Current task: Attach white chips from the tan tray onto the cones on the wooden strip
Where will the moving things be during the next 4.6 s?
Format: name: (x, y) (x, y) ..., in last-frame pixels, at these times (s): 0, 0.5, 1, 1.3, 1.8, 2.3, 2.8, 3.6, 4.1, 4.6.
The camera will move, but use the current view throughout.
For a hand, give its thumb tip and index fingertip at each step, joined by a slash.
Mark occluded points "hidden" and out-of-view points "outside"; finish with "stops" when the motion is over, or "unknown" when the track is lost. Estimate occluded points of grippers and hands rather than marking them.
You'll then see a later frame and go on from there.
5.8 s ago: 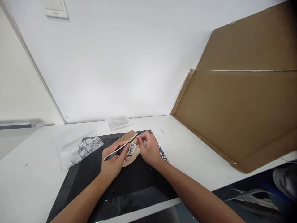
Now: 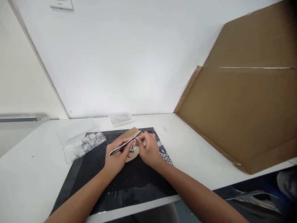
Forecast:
right hand: (137, 137)/(138, 142) (141, 133)/(142, 137) (142, 131)/(143, 137) (138, 135)/(139, 140) (140, 133)/(142, 138) (140, 133)/(141, 138) (140, 132)/(141, 137) stops

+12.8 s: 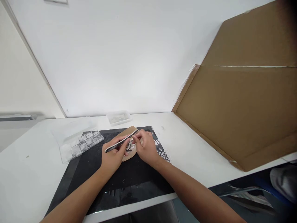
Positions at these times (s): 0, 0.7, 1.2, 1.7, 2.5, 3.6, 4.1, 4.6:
right hand: (134, 135)/(136, 140) (135, 134)/(137, 138) (134, 135)/(135, 139) (135, 134)/(137, 138) (136, 133)/(139, 138) (139, 131)/(140, 136) (138, 132)/(139, 137) (135, 134)/(136, 138)

